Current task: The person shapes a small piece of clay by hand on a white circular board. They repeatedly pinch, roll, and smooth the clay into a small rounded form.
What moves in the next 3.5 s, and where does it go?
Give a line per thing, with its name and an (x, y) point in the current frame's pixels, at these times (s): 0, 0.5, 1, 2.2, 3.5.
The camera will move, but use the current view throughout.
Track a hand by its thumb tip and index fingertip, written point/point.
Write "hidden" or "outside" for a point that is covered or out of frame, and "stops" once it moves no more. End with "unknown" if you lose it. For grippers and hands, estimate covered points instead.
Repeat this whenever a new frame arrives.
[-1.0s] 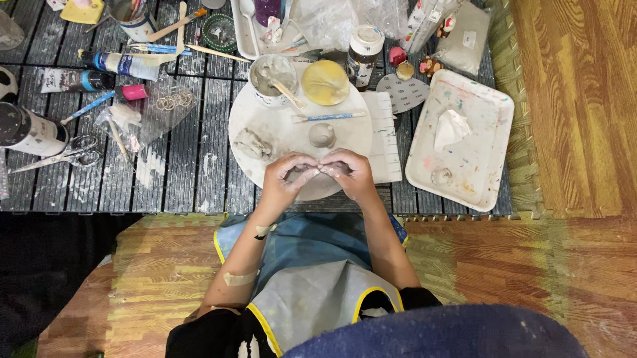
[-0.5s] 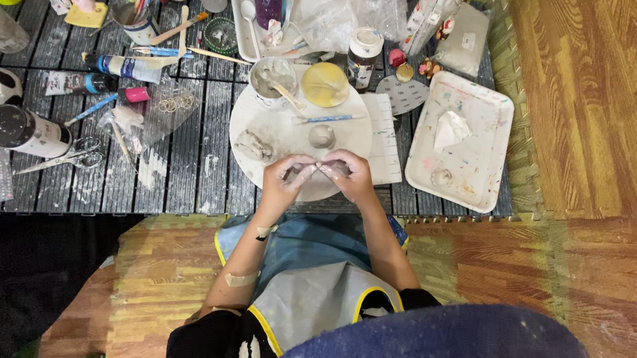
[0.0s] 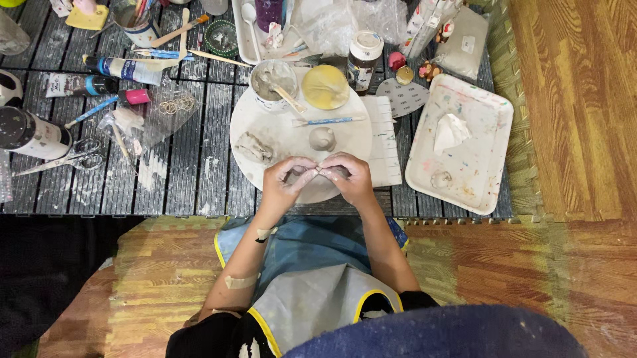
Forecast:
left hand: (314, 172)/(313, 164) (315, 174)/(315, 167) (315, 175)/(313, 169) (313, 174)/(303, 156) (313, 174)/(314, 162)

